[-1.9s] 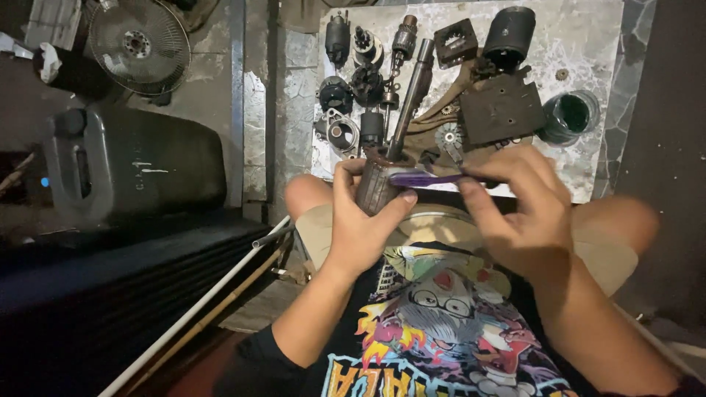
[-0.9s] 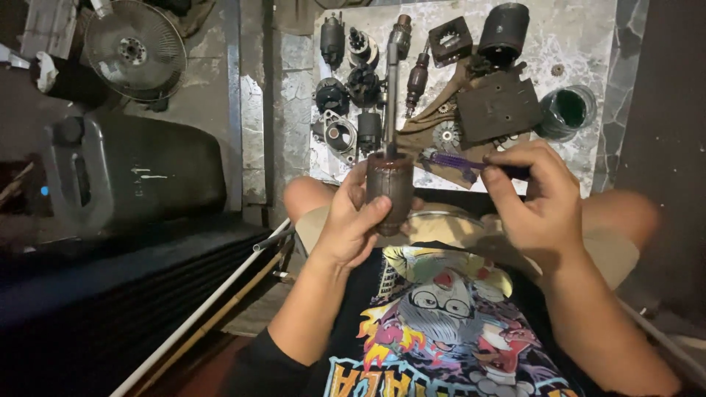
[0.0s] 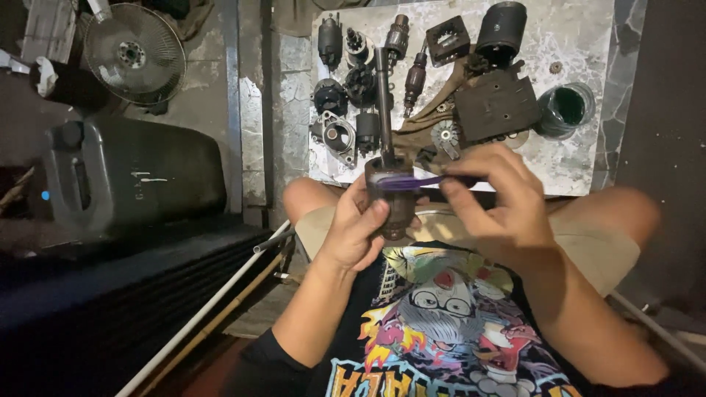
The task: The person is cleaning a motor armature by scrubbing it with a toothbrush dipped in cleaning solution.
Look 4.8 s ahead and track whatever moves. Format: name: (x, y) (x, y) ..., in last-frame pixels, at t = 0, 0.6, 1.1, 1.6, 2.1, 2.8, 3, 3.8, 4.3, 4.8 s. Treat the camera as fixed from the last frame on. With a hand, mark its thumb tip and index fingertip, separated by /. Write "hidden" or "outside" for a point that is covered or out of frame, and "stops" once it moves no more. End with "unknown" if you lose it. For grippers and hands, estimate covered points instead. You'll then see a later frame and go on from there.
purple toothbrush: (439, 180) (442, 178) (455, 170) (507, 171) (541, 183) (543, 182) (543, 181) (507, 184) (518, 189) (519, 191)
dark armature with long shaft: (390, 190) (390, 192) (381, 197) (388, 166) (418, 120) (422, 118) (420, 118) (416, 123) stops
left hand: (383, 204)/(390, 180) (367, 187)/(392, 176) (352, 179)/(400, 177) (412, 175)/(388, 156) (429, 126)/(407, 116) (428, 122)/(406, 110) (427, 129)/(404, 109) (405, 200)/(398, 186) (326, 137)/(314, 125) (346, 147)/(325, 129)
right hand: (441, 179)/(443, 169) (441, 180)/(443, 171) (461, 171)/(461, 164) (506, 182)/(504, 179) (545, 192)/(542, 189) (550, 193)/(546, 189) (549, 191)/(547, 186) (500, 201)/(503, 179) (513, 210)/(513, 187) (512, 213)/(515, 189)

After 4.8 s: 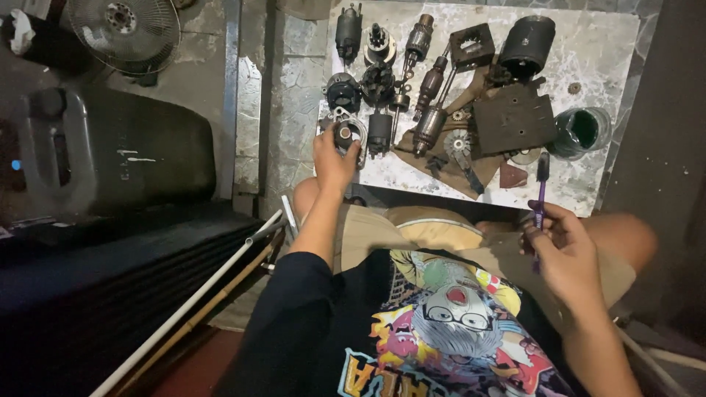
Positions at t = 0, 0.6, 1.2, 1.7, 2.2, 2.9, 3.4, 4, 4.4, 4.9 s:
purple toothbrush: (541, 210) (543, 211) (542, 209) (536, 202) (541, 192) (542, 191) (547, 192) (552, 180) (567, 172) (577, 167)
armature with copper commutator: (419, 40) (419, 40) (419, 40) (419, 40) (419, 40) (419, 40) (419, 40) (415, 32) (412, 27) (426, 18)
left hand: (357, 145)/(335, 124) (356, 140)/(333, 129) (358, 147)/(335, 135) (338, 105)/(324, 96) (343, 95)/(333, 74) (340, 103)/(344, 88) (349, 66)/(342, 50) (428, 32)/outside (422, 30)/(409, 15) (440, 15)/(420, 12)
right hand: (532, 232)/(536, 207) (536, 233)/(539, 208) (536, 230)/(537, 206) (529, 225)/(531, 202) (534, 217)/(537, 193) (536, 216)/(540, 190) (541, 217)/(545, 192) (546, 208)/(549, 187) (560, 199)/(561, 184) (569, 195)/(569, 175)

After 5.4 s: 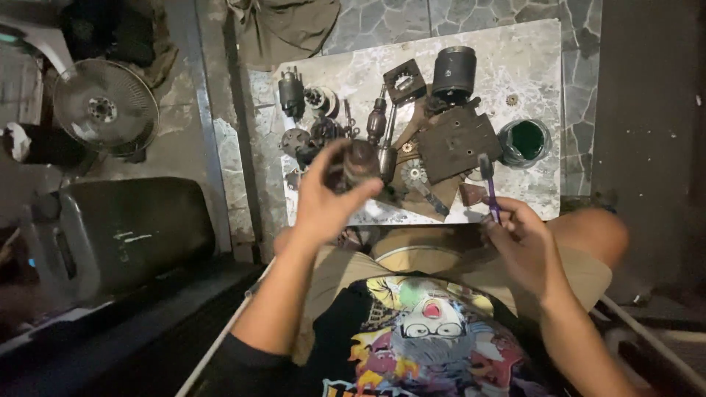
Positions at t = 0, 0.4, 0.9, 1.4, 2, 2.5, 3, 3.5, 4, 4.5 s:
purple toothbrush: (493, 202) (481, 239) (471, 259) (475, 257) (467, 276) (466, 281) (469, 275) (508, 195) (530, 153) (528, 146)
armature with copper commutator: (357, 165) (396, 253) (394, 258) (391, 268) (395, 276) (386, 277) (390, 279) (357, 272) (344, 263) (346, 267)
left hand: (384, 189)/(351, 145) (420, 290)/(399, 232) (394, 290)/(382, 245) (400, 305)/(379, 254) (400, 306)/(374, 257) (384, 300)/(381, 247) (404, 314)/(378, 261) (335, 261)/(364, 248) (321, 262)/(351, 244) (327, 272)/(349, 249)
right hand: (489, 225)/(488, 203) (468, 258)/(473, 228) (430, 284)/(444, 257) (432, 282)/(439, 262) (420, 286)/(430, 265) (424, 300)/(424, 282) (434, 276)/(440, 262) (500, 208)/(500, 181) (530, 174)/(533, 158) (534, 162)/(536, 148)

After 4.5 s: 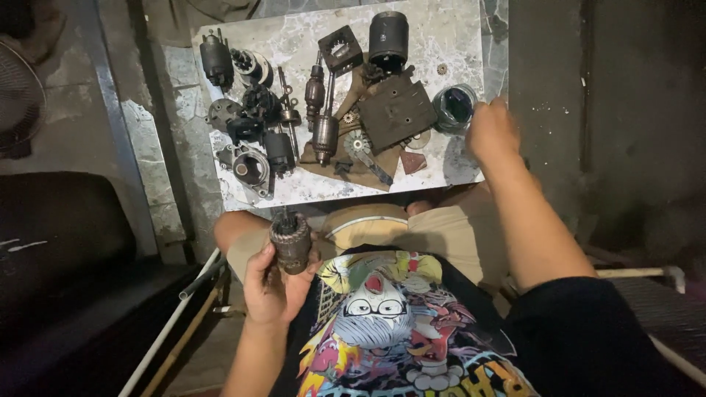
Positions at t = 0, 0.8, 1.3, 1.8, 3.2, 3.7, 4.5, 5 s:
purple toothbrush: (474, 112) (473, 112) (491, 108) (525, 114) (504, 130) (477, 140) (394, 212) (391, 220)
armature with copper commutator: (291, 241) (294, 241) (294, 239) (293, 237) (290, 235) (304, 225) (315, 226) (310, 220)
left hand: (269, 248)/(293, 221) (270, 246)/(290, 224) (270, 246)/(288, 222) (271, 243)/(299, 218) (261, 236)/(290, 217) (276, 226)/(308, 198) (277, 211)/(333, 211) (278, 209)/(316, 205)
right hand: (480, 128)/(482, 115) (482, 133)/(480, 116) (501, 136)/(499, 113) (526, 140)/(534, 116) (496, 146)/(508, 126) (476, 161)/(482, 134) (393, 220)/(385, 212) (395, 226)/(390, 220)

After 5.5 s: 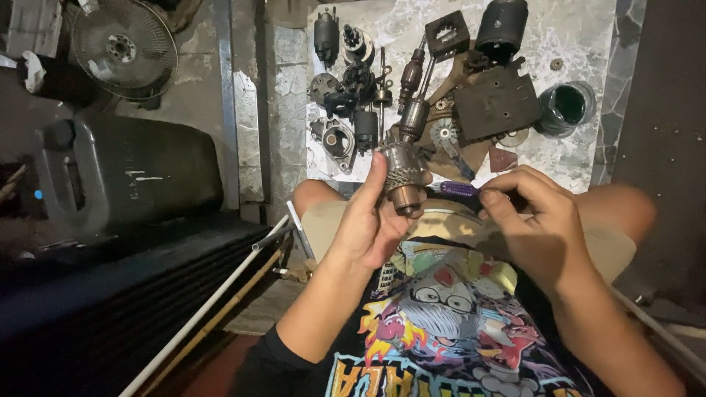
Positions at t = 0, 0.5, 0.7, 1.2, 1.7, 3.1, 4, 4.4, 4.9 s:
purple toothbrush: (485, 194) (482, 194) (480, 191) (480, 191) (483, 192) (478, 191) (494, 181) stops
armature with copper commutator: (402, 172) (401, 169) (403, 172) (403, 172) (404, 177) (410, 180) (411, 178) (414, 181) (405, 177)
left hand: (374, 157)/(411, 159) (376, 160)/(411, 160) (378, 161)/(408, 169) (378, 160)/(409, 169) (380, 159)/(404, 168) (398, 176)/(408, 163) (396, 174)/(406, 156) (395, 174)/(406, 160) (384, 168)/(399, 149)
right hand: (488, 200)/(487, 198) (478, 199)/(480, 193) (477, 196)/(480, 190) (477, 197)/(479, 192) (480, 194)/(480, 194) (459, 188)/(466, 191) (481, 174)/(489, 180) (474, 183)/(484, 181) (483, 179)/(490, 183)

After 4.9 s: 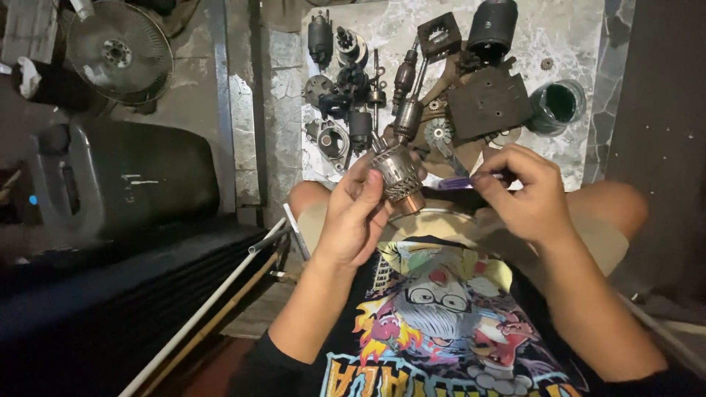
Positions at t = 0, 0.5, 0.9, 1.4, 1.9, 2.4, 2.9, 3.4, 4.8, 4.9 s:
purple toothbrush: (485, 180) (493, 169) (466, 187) (464, 188) (476, 179) (464, 186) (454, 192) (472, 176) (475, 186) (471, 182)
armature with copper commutator: (397, 175) (378, 168) (396, 171) (397, 172) (387, 176) (389, 178) (392, 177) (386, 173) stops
left hand: (375, 167)/(391, 147) (367, 170)/(376, 146) (384, 179)/(387, 158) (388, 178)/(394, 155) (367, 176)/(386, 149) (375, 172)/(380, 160) (373, 165)/(387, 152) (358, 158)/(386, 152) (376, 163)/(377, 152) (382, 165)/(378, 153)
right hand: (475, 176)/(482, 179) (480, 165)/(488, 168) (449, 187)/(460, 186) (445, 192)/(457, 185) (466, 177)/(476, 174) (449, 186)/(460, 183) (434, 193)/(444, 188) (463, 174)/(472, 178) (446, 197)/(466, 183) (437, 193)/(461, 177)

